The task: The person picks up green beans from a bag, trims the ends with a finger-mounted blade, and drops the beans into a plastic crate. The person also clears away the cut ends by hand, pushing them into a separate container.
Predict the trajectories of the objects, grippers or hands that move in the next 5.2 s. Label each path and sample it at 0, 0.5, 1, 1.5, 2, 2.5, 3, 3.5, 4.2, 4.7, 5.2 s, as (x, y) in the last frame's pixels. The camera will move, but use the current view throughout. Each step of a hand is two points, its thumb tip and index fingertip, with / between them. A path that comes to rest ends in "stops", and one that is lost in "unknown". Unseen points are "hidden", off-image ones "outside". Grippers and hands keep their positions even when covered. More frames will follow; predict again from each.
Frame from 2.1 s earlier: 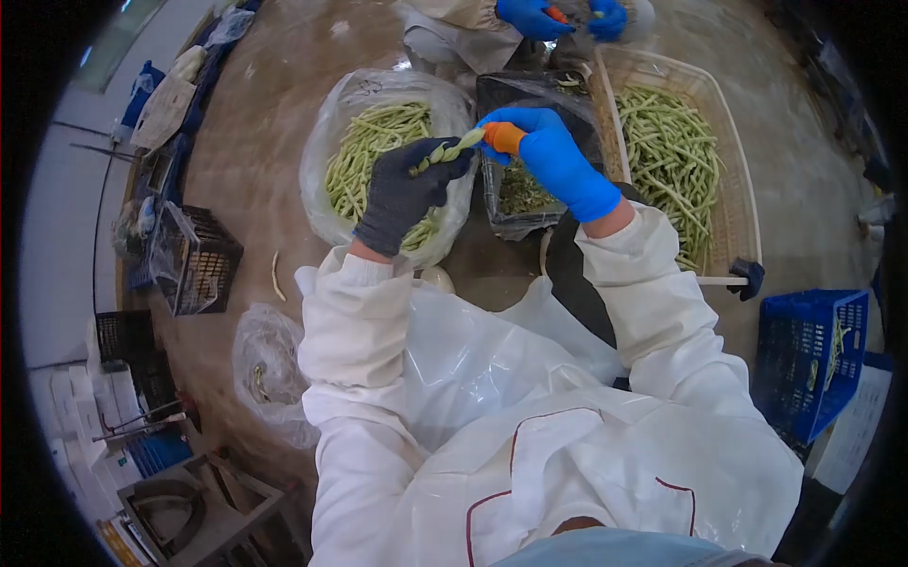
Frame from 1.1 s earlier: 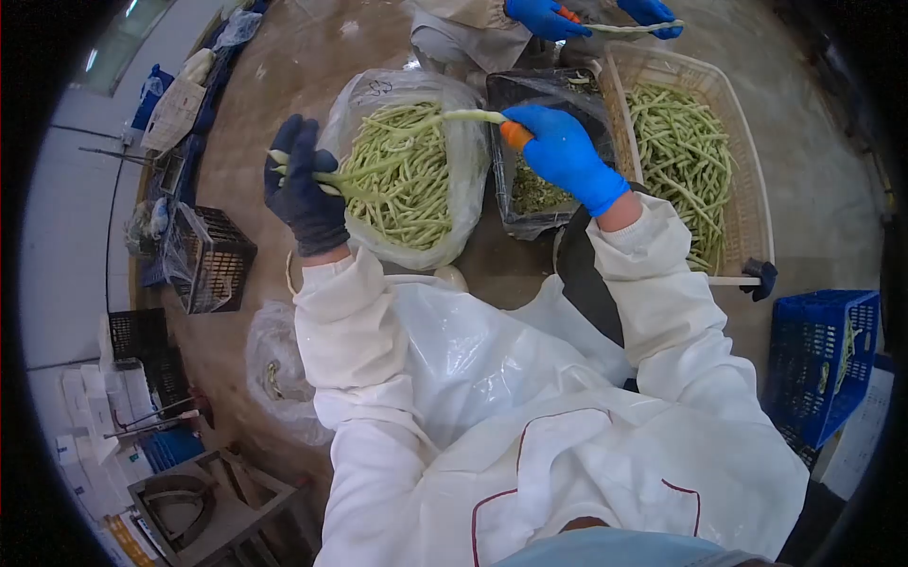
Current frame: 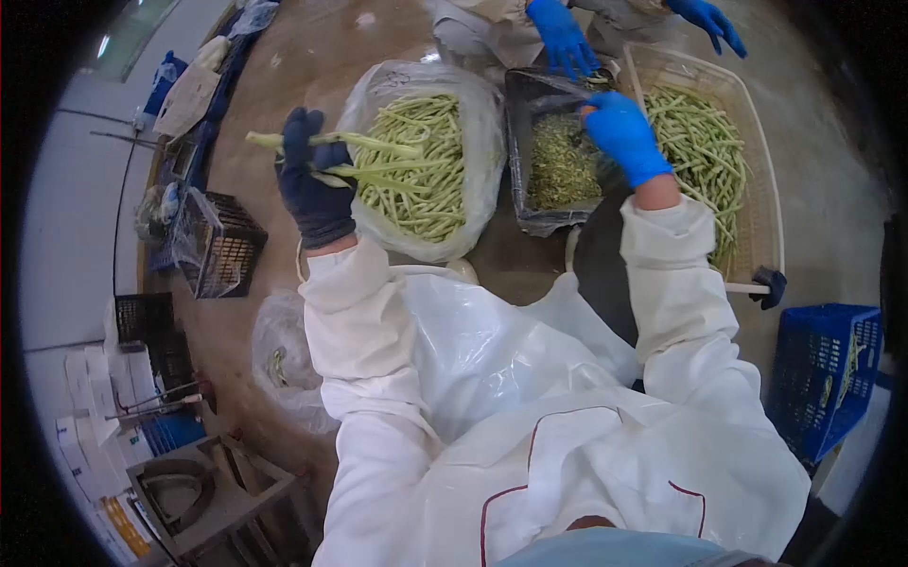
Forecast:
small bunch of green beans: (345, 156) (426, 152) (456, 177) (437, 165) (470, 142) (475, 154) (448, 168) (476, 178) (476, 181) stops
left hand: (295, 135)/(300, 116) (410, 112)/(413, 96) (456, 125)/(467, 116) (430, 124)/(439, 113) (503, 159)/(492, 147) (487, 177)/(474, 155) (480, 152)/(480, 133) (503, 169)/(504, 155) (507, 183)/(508, 169) (510, 179)/(509, 171) (518, 184)/(513, 175)
right hand: (585, 113)/(587, 105) (477, 155)/(463, 141) (482, 167)/(476, 158) (498, 110)/(480, 105) (501, 128)/(487, 108) (505, 151)/(492, 134) (529, 129)/(513, 100) (495, 138)/(474, 116) (518, 152)/(497, 126) (519, 156)/(499, 139) (525, 155)/(503, 145)

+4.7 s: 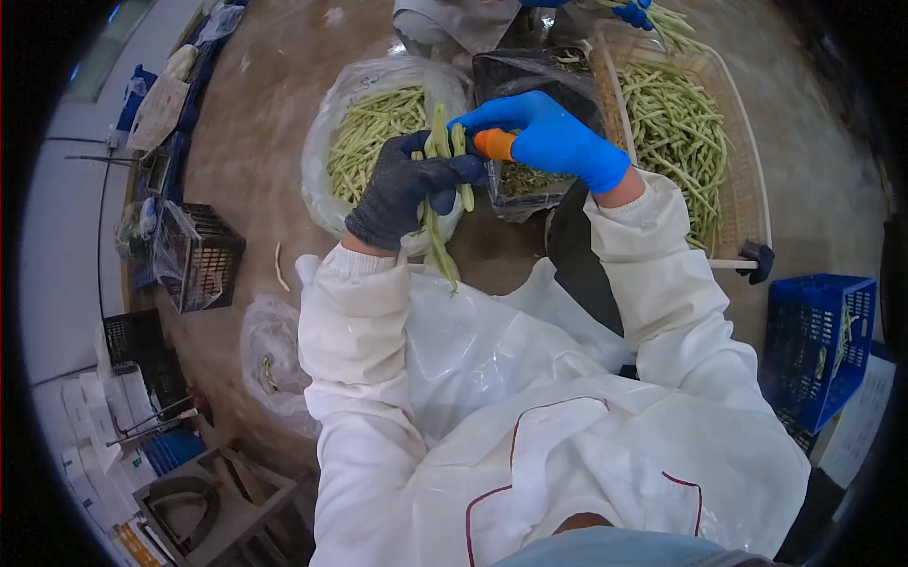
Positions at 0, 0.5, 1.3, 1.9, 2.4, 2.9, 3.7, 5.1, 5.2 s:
small bunch of green beans: (440, 177) (443, 178) (444, 179) (447, 206) (448, 216) (434, 192) (399, 130) (451, 152) (454, 151)
left hand: (473, 170)/(472, 161) (481, 174)/(477, 164) (476, 177)/(477, 169) (476, 179)/(483, 166) (482, 169)/(483, 162) (404, 121)/(421, 105) (417, 140)/(425, 117) (432, 168)/(435, 148) (439, 168)/(444, 145)
right hand: (482, 143)/(460, 128) (489, 142)/(465, 134) (494, 154)/(468, 140) (525, 108)/(506, 76) (466, 140)/(461, 129) (597, 90)/(609, 65) (484, 142)/(473, 120) (494, 155)/(482, 139) (489, 152)/(485, 138)

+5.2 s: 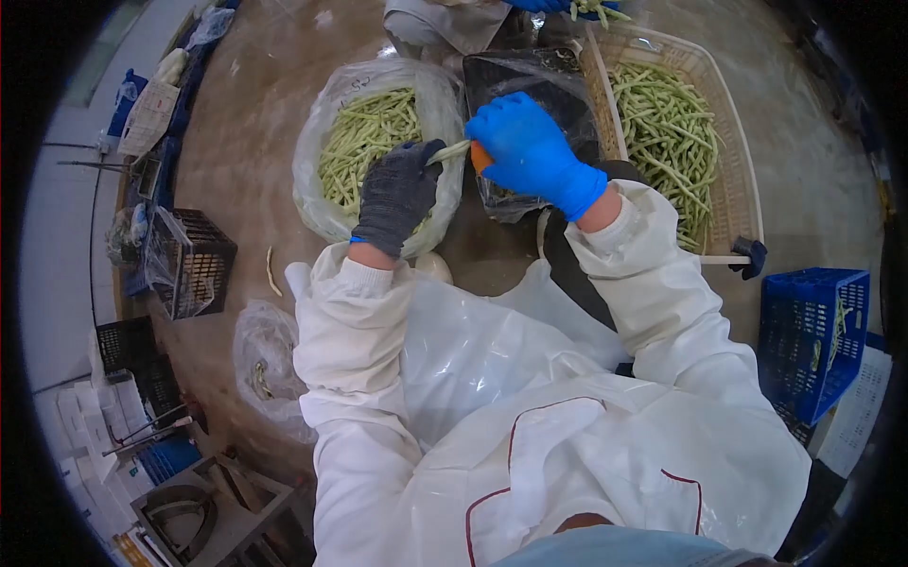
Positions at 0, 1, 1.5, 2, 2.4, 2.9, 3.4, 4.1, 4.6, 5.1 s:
small bunch of green beans: (447, 152) (363, 146) (422, 140) (418, 152) (444, 167) (414, 154) (368, 147) (339, 155) (374, 171) (409, 170)
left hand: (432, 169)/(437, 146) (336, 121)/(344, 100) (426, 146)/(411, 114) (441, 146)/(440, 134) (458, 146)/(461, 143) (399, 112)/(414, 97) (331, 114)/(350, 98) (305, 119)/(320, 104) (373, 116)/(386, 112) (435, 144)/(446, 142)
right hand: (482, 152)/(478, 139) (468, 168)/(449, 160) (473, 156)/(467, 134) (460, 120)/(444, 125) (485, 131)/(467, 134) (488, 170)/(469, 162) (468, 176)/(449, 169) (503, 141)/(491, 112) (436, 220)/(419, 215) (535, 94)/(531, 64)

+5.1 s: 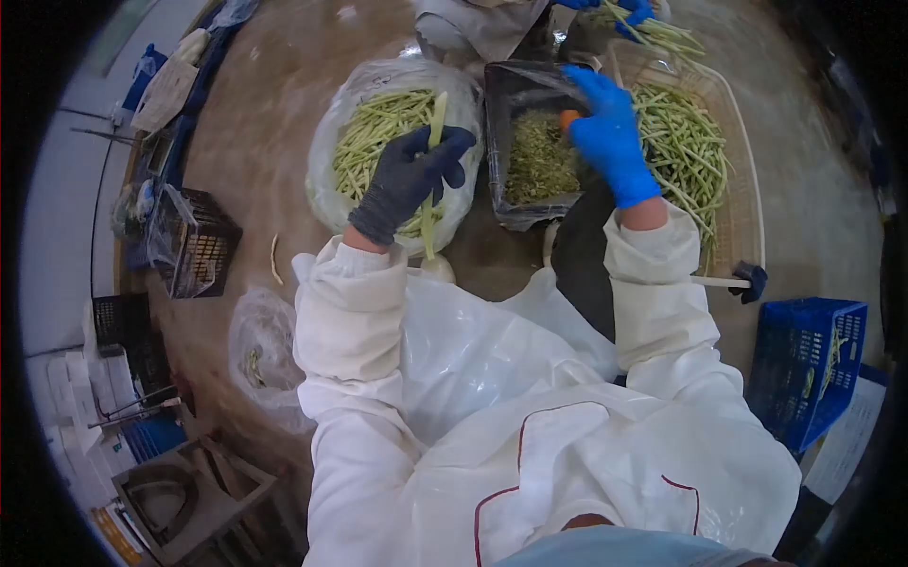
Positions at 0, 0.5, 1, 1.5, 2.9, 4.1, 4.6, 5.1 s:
small bunch of green beans: (433, 167) (417, 150) (435, 139) (456, 126) hidden hidden hidden hidden
large bunch of green beans: hidden hidden hidden hidden hidden hidden (423, 184) (314, 111)
left hand: (462, 144)/(471, 144) (467, 158)/(457, 134) (480, 184)/(463, 112) (457, 150)/(465, 134) (487, 156)/(506, 153) (424, 189)/(425, 176) (419, 196)/(409, 177) (339, 137)/(328, 119)
right hand: (560, 107)/(559, 77) (691, 103)/(700, 86) (477, 178)/(463, 153) (508, 133)/(493, 126) (504, 142)/(491, 127) (510, 245)/(493, 227) (525, 251)/(527, 243) (522, 258)/(514, 255)

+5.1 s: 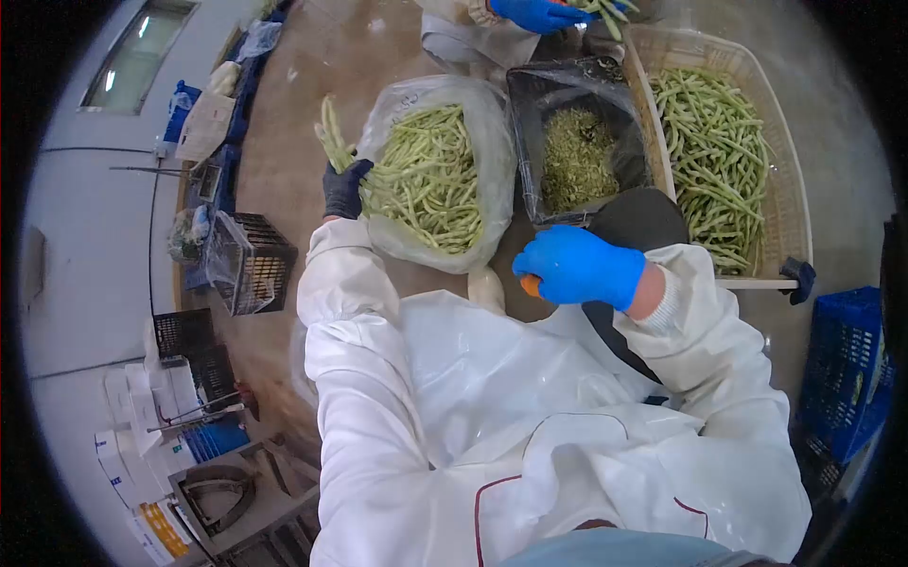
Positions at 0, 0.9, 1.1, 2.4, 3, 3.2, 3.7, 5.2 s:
large bunch of green beans: (338, 146) (326, 158) (337, 166) (408, 149) (438, 186) (429, 190) (437, 189) (386, 142)
left hand: (366, 167)/(354, 151) (324, 159)/(322, 134) (336, 165)/(330, 136) (439, 168)/(421, 137) (456, 209)/(445, 144) (450, 209)/(437, 144) (454, 212)/(433, 140) (420, 160)/(400, 141)
right hand: (538, 281)/(531, 277) (423, 171)/(407, 138) (441, 191)/(424, 167) (464, 188)/(439, 174) (471, 159)/(454, 152) (468, 163)/(449, 153) (478, 166)/(450, 145) (482, 133)/(462, 117)

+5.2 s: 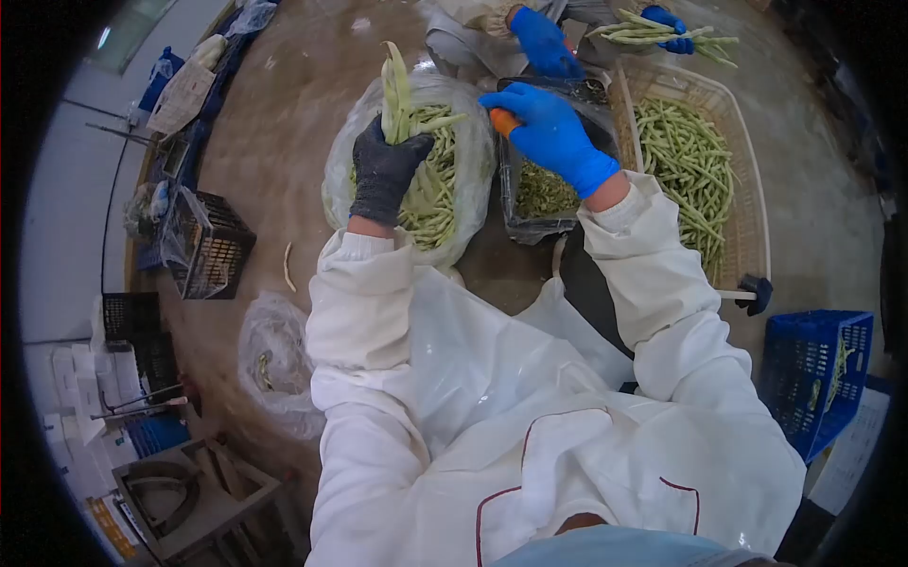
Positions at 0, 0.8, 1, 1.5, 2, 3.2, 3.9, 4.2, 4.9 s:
large bunch of green beans: (400, 116) (371, 147) (387, 149) (355, 147) (375, 142) (332, 168) (403, 121) (421, 119) (428, 136)
left hand: (431, 139)/(413, 118) (337, 129)/(344, 93) (365, 136)/(371, 96) (341, 129)/(336, 98) (377, 124)/(371, 95) (291, 142)/(289, 108) (426, 143)/(414, 113) (438, 143)/(424, 115) (442, 137)/(425, 98)
right hand: (498, 121)/(483, 103) (541, 123)/(535, 107) (495, 126)/(481, 99) (681, 140)/(686, 114) (480, 143)/(471, 135) (576, 124)/(575, 117) (494, 131)/(485, 119) (501, 129)/(487, 115) (503, 123)/(487, 123)

